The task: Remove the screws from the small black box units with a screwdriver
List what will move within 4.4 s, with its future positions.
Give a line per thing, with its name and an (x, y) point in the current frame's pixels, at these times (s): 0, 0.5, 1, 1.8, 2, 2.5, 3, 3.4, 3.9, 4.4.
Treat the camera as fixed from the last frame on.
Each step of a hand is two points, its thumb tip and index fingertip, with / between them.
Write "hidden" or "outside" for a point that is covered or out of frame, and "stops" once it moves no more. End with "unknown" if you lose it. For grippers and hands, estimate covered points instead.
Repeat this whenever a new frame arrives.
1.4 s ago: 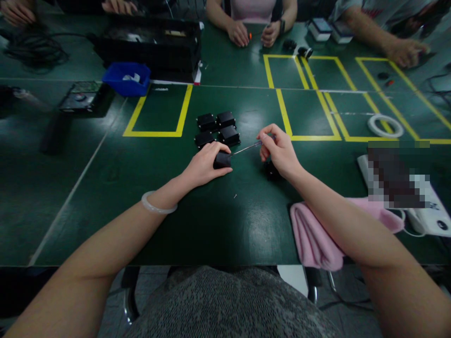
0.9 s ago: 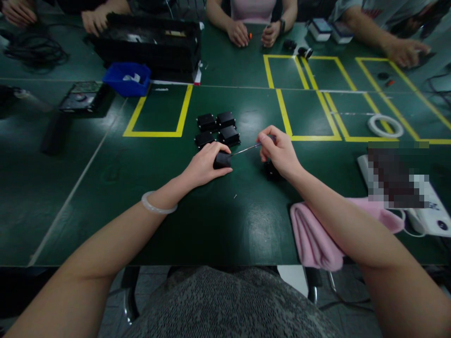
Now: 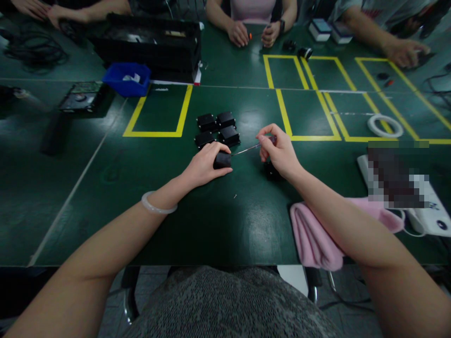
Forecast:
left hand: (230, 170)/(229, 155) (230, 169)/(229, 155) (230, 169)/(229, 155) (230, 169)/(228, 155) (230, 169)/(229, 154) (229, 169)/(228, 154) (230, 169)/(228, 155) (227, 170)/(228, 154) (223, 171)/(224, 156) (225, 159)/(225, 154)
right hand: (254, 134)/(259, 139) (255, 133)/(260, 137) (254, 134)/(260, 138) (254, 134)/(260, 138) (257, 133)/(261, 140) (255, 132)/(260, 141) (255, 134)/(259, 140) (254, 134)/(260, 141) (250, 140)/(256, 146) (264, 124)/(267, 134)

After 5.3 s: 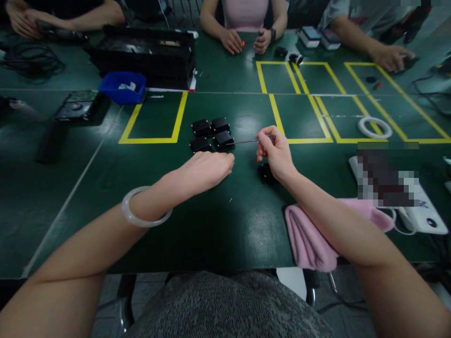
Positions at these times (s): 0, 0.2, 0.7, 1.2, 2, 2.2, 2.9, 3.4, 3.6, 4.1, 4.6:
small screwdriver: (253, 141) (252, 141) (252, 142) (238, 162) (247, 150) (250, 143) (247, 148) (248, 149) (245, 150) (244, 153) (243, 153)
left hand: (229, 170)/(228, 172) (228, 188)/(226, 191) (216, 173)/(218, 162) (206, 164)/(209, 163) (206, 165)/(224, 159) (212, 169)/(219, 159) (215, 172)/(214, 155) (216, 172)/(219, 159) stops
right hand: (257, 130)/(261, 138) (256, 131)/(260, 139) (257, 130)/(260, 139) (234, 156)/(240, 161) (245, 146)/(249, 149) (247, 144)/(251, 142) (252, 134)/(249, 143) (250, 136)/(249, 145) (248, 139)/(247, 147) (246, 142)/(246, 149) (245, 143)/(245, 149)

